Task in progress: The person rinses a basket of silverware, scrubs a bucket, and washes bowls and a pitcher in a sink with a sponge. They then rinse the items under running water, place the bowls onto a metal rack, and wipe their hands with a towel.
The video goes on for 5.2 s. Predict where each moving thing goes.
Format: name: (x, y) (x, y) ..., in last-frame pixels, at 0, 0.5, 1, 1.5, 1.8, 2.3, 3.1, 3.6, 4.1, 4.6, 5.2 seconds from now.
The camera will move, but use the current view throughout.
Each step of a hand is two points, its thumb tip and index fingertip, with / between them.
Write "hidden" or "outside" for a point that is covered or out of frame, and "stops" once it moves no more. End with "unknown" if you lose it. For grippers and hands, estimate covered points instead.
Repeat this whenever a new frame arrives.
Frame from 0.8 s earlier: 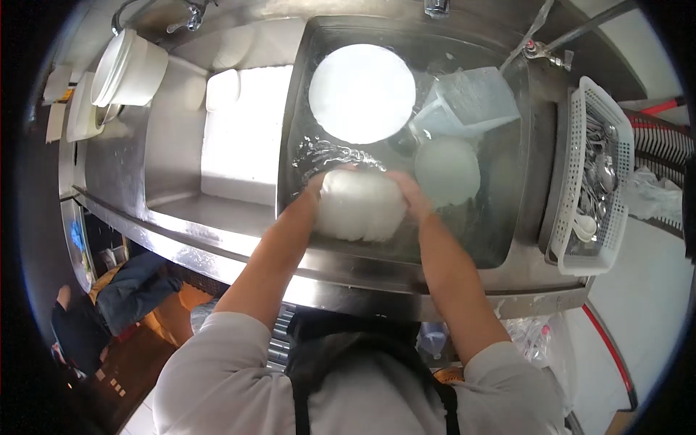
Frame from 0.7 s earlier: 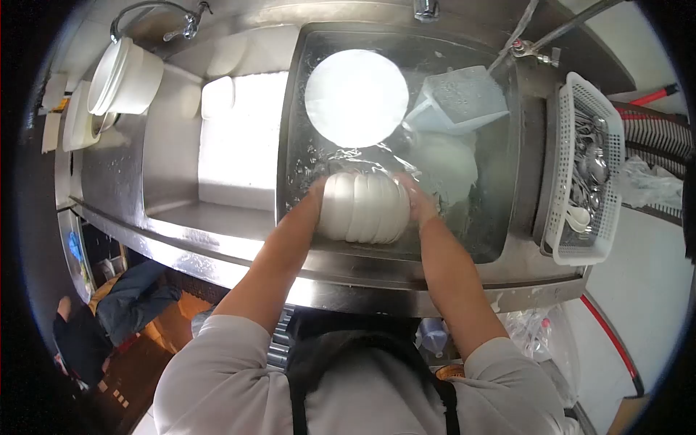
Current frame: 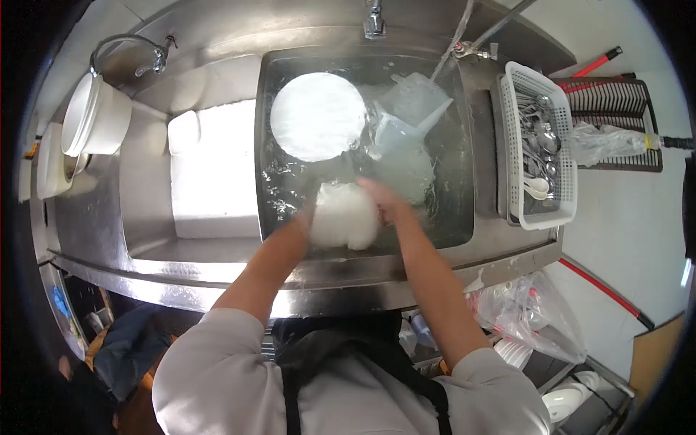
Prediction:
stack of white square dishes: (345, 215) (328, 215) (478, 253) outside outside outside outside outside stops
large round white bowl: (406, 173) (406, 173) (406, 173) (406, 173) (406, 173) (406, 173) (406, 173) (406, 173) (406, 173) (399, 185) (471, 196)
left hand: (340, 205)/(342, 203) (344, 222)/(348, 206) (495, 282)/(519, 265) outside outside outside outside (521, 330)/(521, 328) (382, 192)/(382, 196) (378, 190)/(378, 192) (436, 213)/(429, 205)
right hand: (361, 181)/(352, 191) (363, 198)/(348, 197) (518, 315)/(517, 288) outside outside outside outside outside (555, 399)/(557, 397) (523, 337)/(526, 332) (488, 239)/(513, 226)

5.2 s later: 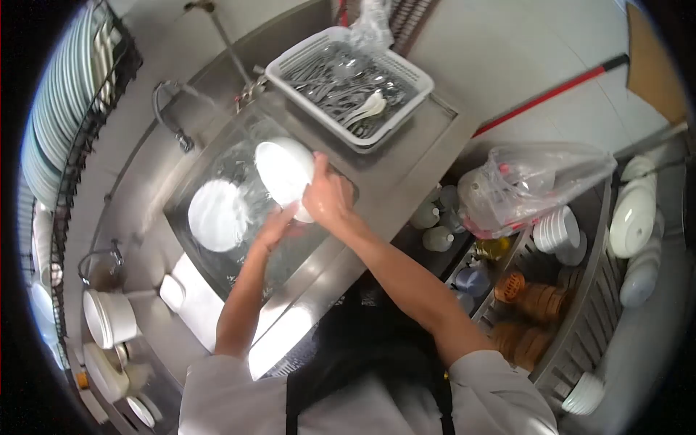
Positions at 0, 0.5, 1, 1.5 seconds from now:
large round white bowl: (286, 175) (548, 179) (642, 302) (633, 294)
left hand: (294, 205)/(298, 204) (532, 204)/(549, 202) (646, 299)/(648, 284) (642, 292)/(637, 287)
right hand: (312, 186)/(323, 159) (578, 211)/(561, 205) (595, 309)/(596, 311) (593, 312)/(594, 314)

